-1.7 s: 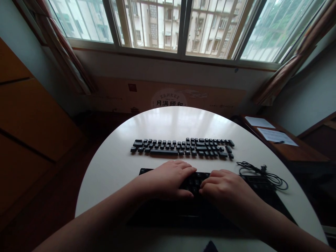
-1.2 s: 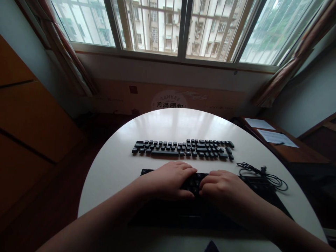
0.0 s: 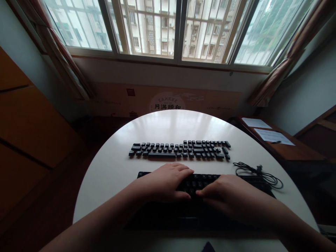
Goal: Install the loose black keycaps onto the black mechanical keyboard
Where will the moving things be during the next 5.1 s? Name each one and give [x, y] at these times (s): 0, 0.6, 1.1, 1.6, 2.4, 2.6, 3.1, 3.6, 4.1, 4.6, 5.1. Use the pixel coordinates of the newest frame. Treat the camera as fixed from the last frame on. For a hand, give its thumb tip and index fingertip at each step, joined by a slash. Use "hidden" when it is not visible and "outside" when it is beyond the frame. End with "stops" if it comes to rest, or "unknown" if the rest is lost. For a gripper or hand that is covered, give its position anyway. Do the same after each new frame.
left hand: [189, 201]/[195, 174] [189, 200]/[196, 173] [189, 199]/[196, 173] [189, 198]/[196, 173] [189, 193]/[195, 174] [189, 194]/[194, 175] [186, 195]/[192, 178] [187, 197]/[191, 179] [186, 197]/[190, 179] [185, 195]/[191, 177] [187, 191]/[193, 176]
right hand: [206, 198]/[201, 204] [209, 206]/[199, 203] [212, 214]/[198, 201] [220, 210]/[200, 195] [213, 196]/[207, 203] [214, 197]/[211, 205] [191, 143]/[187, 143] [185, 142]/[185, 140] [181, 141]/[181, 139] [184, 138]/[182, 137] [215, 186]/[208, 182]

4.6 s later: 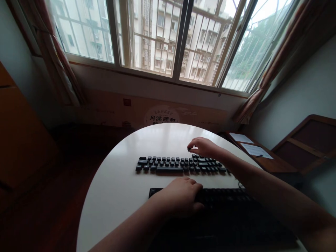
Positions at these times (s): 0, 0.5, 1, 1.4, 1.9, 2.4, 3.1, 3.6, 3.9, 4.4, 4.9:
right hand: [191, 152]/[189, 151] [229, 199]/[222, 196] [225, 209]/[217, 205] [222, 207]/[217, 207] [221, 211]/[213, 201] [217, 218]/[212, 197] [222, 207]/[214, 207] stops

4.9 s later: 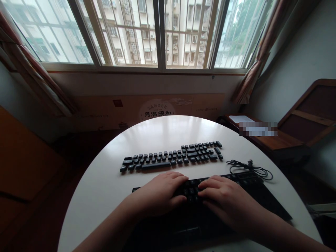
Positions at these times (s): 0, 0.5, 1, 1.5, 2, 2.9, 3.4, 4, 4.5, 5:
right hand: [207, 200]/[199, 201] [207, 200]/[199, 201] [207, 200]/[199, 201] [207, 200]/[199, 202] [206, 200]/[199, 202] [210, 193]/[202, 192] [206, 198]/[201, 198] [206, 198]/[201, 200] [209, 195]/[202, 194] [208, 197]/[202, 195]

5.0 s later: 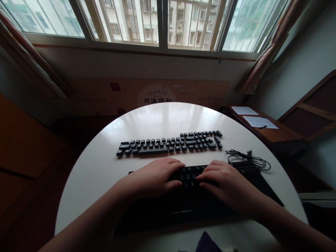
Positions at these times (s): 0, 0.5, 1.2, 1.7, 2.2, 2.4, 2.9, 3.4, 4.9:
black keycap: [182, 134] [182, 134] [182, 134] [182, 134] [182, 134] [182, 134] [180, 135] [175, 125] hidden
left hand: [180, 184]/[186, 168] [180, 184]/[187, 169] [186, 189]/[191, 178] [200, 208]/[194, 194] [200, 209]/[193, 196] [199, 213]/[194, 198] [197, 218]/[193, 203] [196, 211]/[193, 200] [196, 196]/[198, 188]
right hand: [203, 183]/[196, 181] [199, 184]/[199, 190] [225, 162]/[215, 158] [209, 158]/[201, 157] [185, 131]/[182, 132] [180, 132]/[181, 132] [177, 135]/[179, 134] [173, 132]/[174, 128] [211, 182]/[200, 177]

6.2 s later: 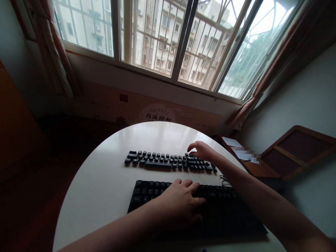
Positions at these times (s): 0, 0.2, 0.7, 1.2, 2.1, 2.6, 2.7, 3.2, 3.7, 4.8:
black keycap: [187, 154] [187, 154] [187, 151] [212, 188] hidden hidden hidden hidden hidden hidden
left hand: [204, 221]/[207, 202] [204, 222]/[206, 202] [203, 223]/[206, 203] [201, 217]/[205, 204] [197, 209]/[201, 204] [197, 211]/[201, 203] [197, 211]/[201, 204] [197, 208]/[200, 203] [195, 209]/[201, 202] [195, 212]/[204, 200]
right hand: [188, 152]/[189, 152] [186, 153]/[187, 152] [187, 152]/[187, 150] [218, 189]/[216, 191] [216, 199]/[220, 205] [215, 199]/[217, 204] [216, 200]/[218, 206] [218, 206]/[223, 215] [222, 200]/[215, 203] [217, 202]/[213, 208]

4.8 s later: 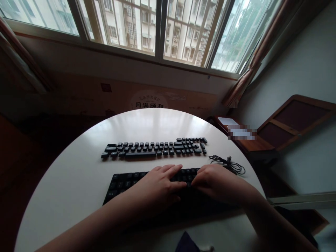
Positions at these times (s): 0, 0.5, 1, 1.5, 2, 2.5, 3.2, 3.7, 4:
black keycap: [179, 139] [179, 139] [179, 139] [179, 139] [179, 139] [179, 139] [179, 135] [202, 177] [202, 179]
left hand: [177, 199]/[187, 186] [177, 200]/[188, 186] [178, 200]/[187, 187] [178, 200]/[187, 188] [178, 198]/[185, 184] [174, 192]/[165, 193] [169, 191]/[161, 194] stops
right hand: [200, 187]/[196, 193] [199, 186]/[198, 194] [200, 189]/[199, 195] [199, 188]/[196, 194] [196, 173]/[190, 175] [181, 138]/[179, 137] [181, 138]/[181, 137] [208, 181]/[206, 183] [207, 183]/[204, 184]

